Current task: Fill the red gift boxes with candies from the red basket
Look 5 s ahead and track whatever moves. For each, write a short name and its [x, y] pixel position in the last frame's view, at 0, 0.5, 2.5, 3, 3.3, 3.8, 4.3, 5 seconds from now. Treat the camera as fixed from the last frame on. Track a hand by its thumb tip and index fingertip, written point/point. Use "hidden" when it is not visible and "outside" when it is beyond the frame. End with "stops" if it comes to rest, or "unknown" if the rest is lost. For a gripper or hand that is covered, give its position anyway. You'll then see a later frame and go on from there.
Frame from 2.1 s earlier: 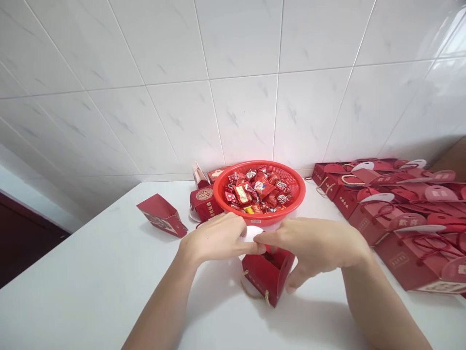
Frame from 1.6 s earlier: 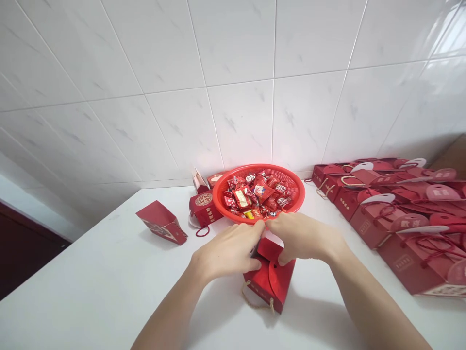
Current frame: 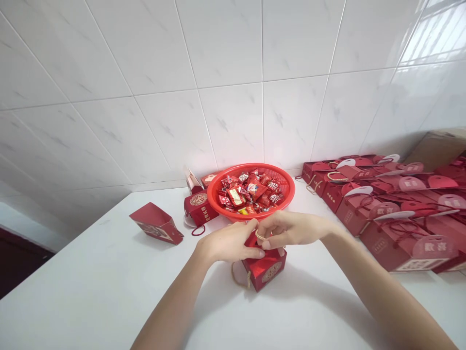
red gift box with gold rope handles: [264, 263] [264, 265] outside hidden hidden hidden hidden hidden
red gift box with red cord handles: [199, 207] [199, 207] [199, 207] [199, 207] [199, 207] [200, 211] [203, 242] [247, 269]
left hand: [263, 255]/[258, 240] [246, 247]/[263, 227] [263, 239]/[268, 214] [274, 239]/[282, 223] [239, 201]/[248, 196] [183, 215]/[196, 202] [202, 210]/[191, 218] [230, 232]/[245, 237]
right hand: [265, 249]/[269, 250] [266, 245]/[267, 244] outside unknown

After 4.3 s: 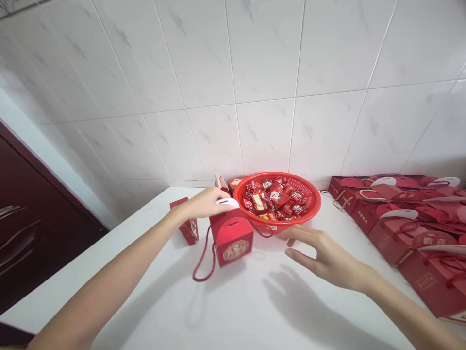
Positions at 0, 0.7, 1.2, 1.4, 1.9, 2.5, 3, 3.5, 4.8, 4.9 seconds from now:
red gift box with red cord handles: [232, 236] [269, 269] [270, 273] [270, 272] [275, 267] [278, 263] [292, 265] [294, 262] [297, 252] [297, 252]
left hand: [232, 207]/[222, 213] [254, 232]/[268, 240] [257, 238]/[268, 249] [263, 240]/[268, 247] [278, 241]/[270, 248] [256, 270]/[264, 239] [277, 286]/[277, 241] [279, 280]/[274, 239] [268, 196]/[270, 196] [270, 195]/[271, 195]
right hand: [288, 251]/[278, 244] [261, 259]/[282, 265] [263, 256]/[283, 270] [267, 253]/[277, 265] [291, 284]/[285, 248] [305, 290]/[299, 250] [322, 275]/[307, 239] [322, 244]/[304, 232] [285, 192]/[284, 192] [283, 193]/[283, 193]

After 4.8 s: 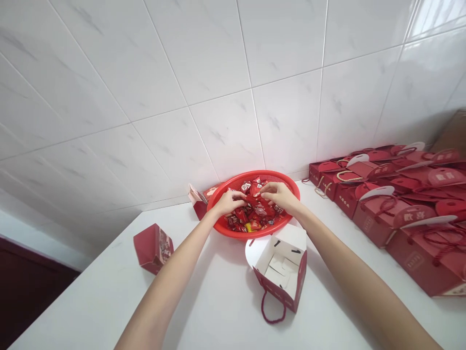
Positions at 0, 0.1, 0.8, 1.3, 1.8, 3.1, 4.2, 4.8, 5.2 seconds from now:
bunch of red-wrapped candies: hidden hidden hidden hidden [247, 196] [263, 180] [261, 183] [258, 184] [257, 184]
left hand: [245, 203]/[248, 202] [247, 201]/[248, 201] [249, 194]/[243, 204] [242, 193]/[240, 200] [235, 202]/[248, 191] [246, 212]/[247, 201] [259, 191]/[256, 182] [257, 194]/[254, 186] [257, 194]/[254, 183]
right hand: [260, 195]/[259, 196] [259, 198]/[259, 197] [261, 201]/[260, 202] [259, 199]/[258, 196] [256, 195]/[257, 194] [259, 187]/[259, 187] [256, 186]/[257, 185] [255, 191]/[254, 187] [254, 193]/[253, 187]

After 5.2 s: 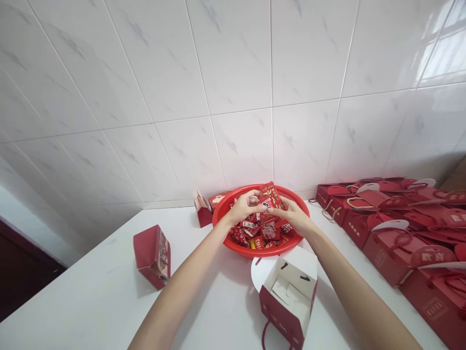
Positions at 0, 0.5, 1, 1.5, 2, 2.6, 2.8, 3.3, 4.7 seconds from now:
left hand: [269, 209]/[265, 197] [264, 199]/[263, 191] [252, 227]/[253, 217] [245, 233]/[248, 227] [250, 223]/[255, 217] [258, 213]/[256, 201] [258, 205]/[253, 202] [255, 205]/[257, 197] [258, 200]/[258, 201]

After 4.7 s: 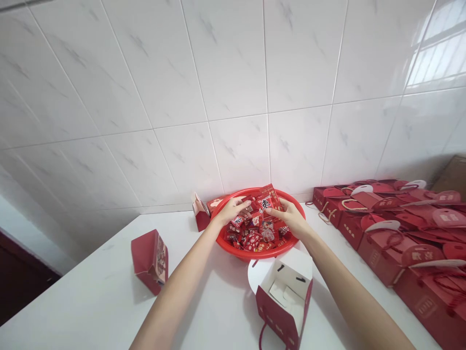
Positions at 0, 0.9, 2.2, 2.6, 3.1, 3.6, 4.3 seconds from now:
red gift box with red cord handles: [284, 299] [284, 299] [284, 299] [284, 299] [284, 299] [284, 309] [269, 328]
bunch of red-wrapped candies: [267, 202] [281, 229] [285, 292] [288, 288] [290, 299] [288, 307] [270, 336]
left hand: [255, 203]/[255, 204] [271, 266]/[274, 238] [287, 273]/[277, 282] [281, 268]/[277, 281] [280, 283]/[275, 297] [279, 301]/[272, 315] outside
right hand: [265, 208]/[265, 204] [285, 252]/[284, 240] [292, 259]/[292, 255] [294, 256]/[291, 253] [294, 253]/[296, 252] [299, 264]/[299, 259] [278, 273]/[270, 281]

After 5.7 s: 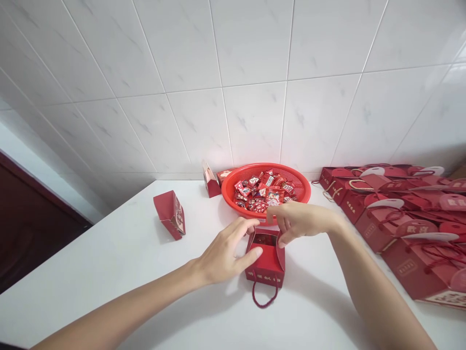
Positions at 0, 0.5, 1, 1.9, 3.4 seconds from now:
red gift box with red cord handles: [265, 259] [261, 263] [260, 262] [258, 263] [263, 281]
left hand: [258, 247]/[261, 225] [259, 251]/[265, 243] [248, 256]/[265, 258] [247, 250]/[252, 225] [257, 309]/[267, 221]
right hand: [276, 251]/[274, 230] [270, 250]/[266, 234] [281, 255]/[274, 247] [268, 237]/[273, 230] [270, 242]/[259, 232]

